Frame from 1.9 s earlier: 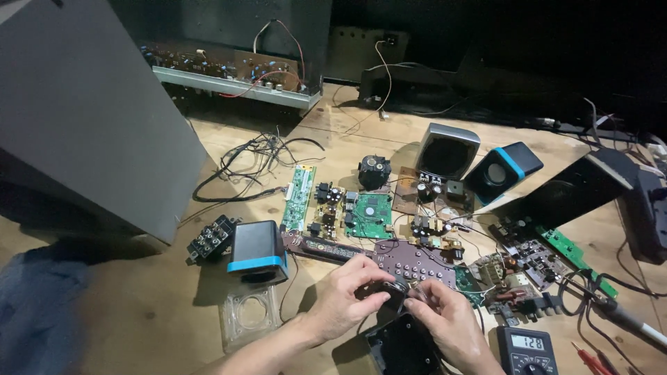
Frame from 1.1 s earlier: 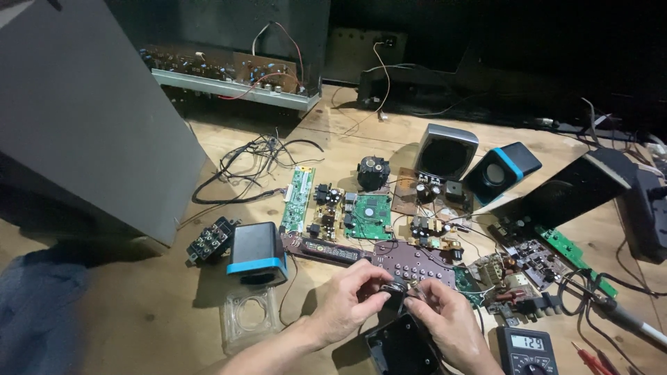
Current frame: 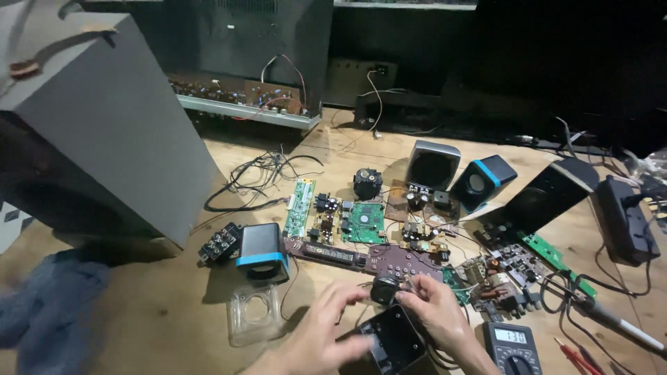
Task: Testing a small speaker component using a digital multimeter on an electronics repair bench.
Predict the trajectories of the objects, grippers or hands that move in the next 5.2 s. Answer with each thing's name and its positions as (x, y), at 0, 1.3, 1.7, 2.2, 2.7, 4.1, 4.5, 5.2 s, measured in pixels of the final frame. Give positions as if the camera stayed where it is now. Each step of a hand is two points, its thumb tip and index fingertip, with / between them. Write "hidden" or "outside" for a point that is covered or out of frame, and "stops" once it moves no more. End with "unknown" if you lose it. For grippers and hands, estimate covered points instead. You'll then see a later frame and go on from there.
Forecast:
small speaker driver with silver cone: (385, 289) (397, 276) (389, 281) (384, 275) (396, 293) (397, 321) stops
black plastic speaker housing: (393, 340) (381, 320) (390, 326) stops
metal tweezers: (405, 285) (423, 275) (409, 293) (404, 290) hidden (438, 305) (432, 308) (430, 304)
left hand: (371, 341)/(370, 296) (366, 359)/(376, 293) (370, 258)/(371, 279) (387, 270)/(389, 265) (397, 317)/(398, 273) (383, 340)/(373, 303) (379, 336)/(381, 300) (383, 348)/(379, 300)
right hand: (401, 294)/(405, 299) (408, 284)/(418, 289) (408, 298)/(410, 293) (407, 295)/(402, 283) (421, 283)/(416, 299) (415, 313)/(417, 311) (410, 316)/(414, 316) (417, 325)/(416, 307)

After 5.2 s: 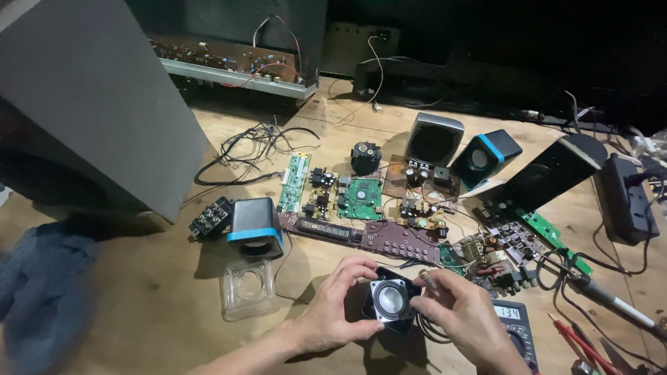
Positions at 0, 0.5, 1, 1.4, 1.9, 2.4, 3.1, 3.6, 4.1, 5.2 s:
metal tweezers: (427, 281) (417, 291) (412, 287) (412, 291) (430, 278) (423, 275) (421, 271) (419, 272) stops
left hand: (380, 324)/(377, 277) (394, 330)/(375, 282) (393, 324)/(376, 282) (392, 324)/(374, 284) (390, 326)/(372, 285) (381, 332)/(372, 286) (378, 320)/(382, 278) (371, 319)/(380, 278) (368, 318)/(388, 282) (370, 329)/(384, 267)
right hand: (414, 301)/(414, 284) (407, 310)/(423, 311) (409, 302)/(413, 303) (404, 298)/(411, 295) (403, 298)/(406, 305) (412, 280)/(414, 292) (411, 277)/(420, 292) (409, 279)/(416, 291) stops

